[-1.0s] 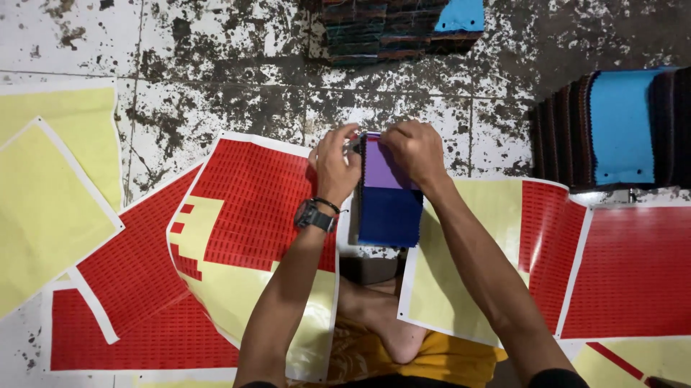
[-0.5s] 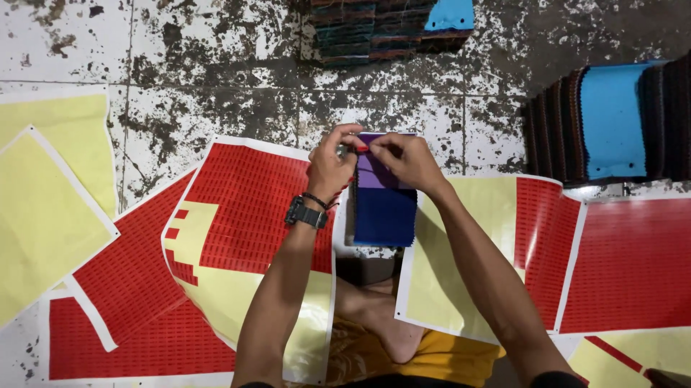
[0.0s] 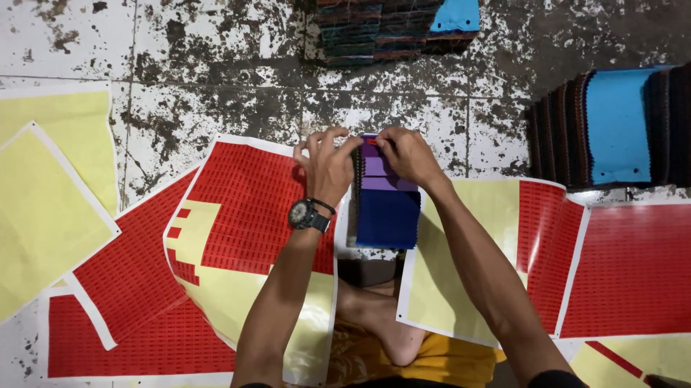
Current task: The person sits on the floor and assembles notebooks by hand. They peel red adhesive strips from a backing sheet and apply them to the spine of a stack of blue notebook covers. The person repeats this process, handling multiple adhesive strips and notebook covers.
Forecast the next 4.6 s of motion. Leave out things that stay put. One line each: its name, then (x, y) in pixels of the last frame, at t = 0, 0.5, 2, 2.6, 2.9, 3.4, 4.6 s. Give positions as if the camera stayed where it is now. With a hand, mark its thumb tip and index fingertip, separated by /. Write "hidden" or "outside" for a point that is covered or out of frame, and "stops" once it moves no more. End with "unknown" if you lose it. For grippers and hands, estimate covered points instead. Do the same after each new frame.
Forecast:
small red adhesive label: hidden hidden hidden hidden (370, 164) (374, 142) hidden
left hand: (342, 157)/(358, 143) (351, 151)/(364, 145) (352, 152)/(368, 146) (340, 142)/(350, 124) (375, 130)/(373, 122) (346, 148)/(356, 143) (353, 136)/(361, 120)
right hand: (380, 146)/(377, 147) (387, 144)/(383, 134) (384, 149)/(385, 136) (390, 161)/(389, 162) (380, 164)/(375, 161) (380, 146)/(379, 147) (380, 184)/(379, 172)

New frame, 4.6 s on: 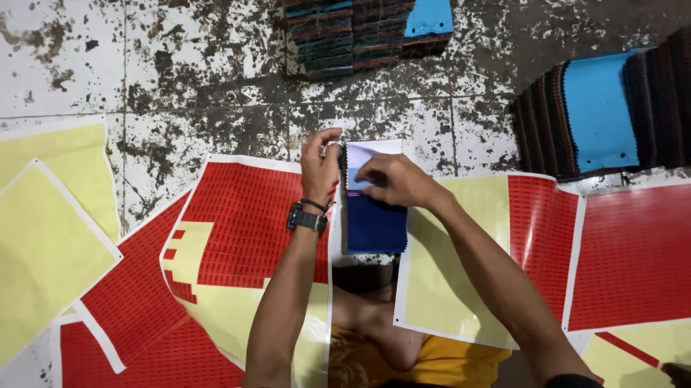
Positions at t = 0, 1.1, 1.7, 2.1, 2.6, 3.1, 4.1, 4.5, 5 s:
small red adhesive label: hidden hidden hidden (344, 182) (360, 153) hidden hidden hidden hidden
left hand: (334, 148)/(340, 131) (335, 157)/(350, 153) (322, 159)/(334, 144) (343, 133)/(349, 122) (319, 141)/(324, 132) (337, 156)/(352, 150) (345, 155)/(356, 158) (343, 151)/(351, 161) (354, 165)/(359, 157)
right hand: (364, 192)/(362, 180) (358, 157)/(359, 161) (375, 149)/(374, 153) (354, 181)/(349, 180) (367, 156)/(365, 158) (361, 155)/(362, 160) (385, 194)/(377, 176) (375, 176)/(372, 151) (392, 238)/(385, 232)

